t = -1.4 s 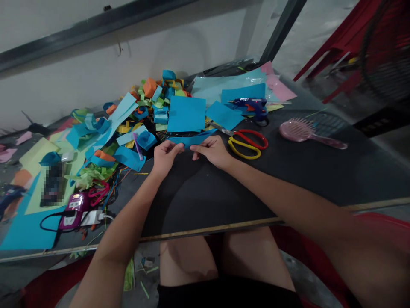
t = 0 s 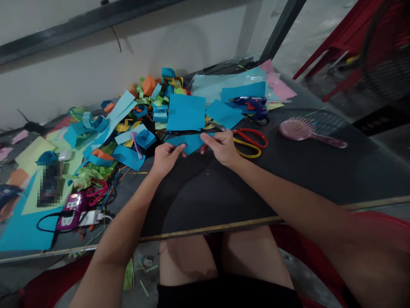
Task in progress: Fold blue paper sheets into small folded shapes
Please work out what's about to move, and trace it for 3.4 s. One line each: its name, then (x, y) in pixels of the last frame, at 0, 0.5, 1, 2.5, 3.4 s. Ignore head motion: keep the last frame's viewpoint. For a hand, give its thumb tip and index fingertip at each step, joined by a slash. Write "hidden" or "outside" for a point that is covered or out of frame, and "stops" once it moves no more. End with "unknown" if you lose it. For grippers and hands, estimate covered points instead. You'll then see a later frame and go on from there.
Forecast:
folded blue paper triangle: (190, 143) (187, 139) (186, 144) (178, 135) (172, 130)
left hand: (187, 143)/(182, 157) (188, 145)/(184, 150) (176, 146)/(180, 137) (183, 141)/(179, 143) (168, 130)/(169, 138)
right hand: (198, 134)/(201, 151) (203, 129)/(203, 146) (195, 136)/(190, 146) (186, 151)/(189, 156) (193, 137)/(193, 143)

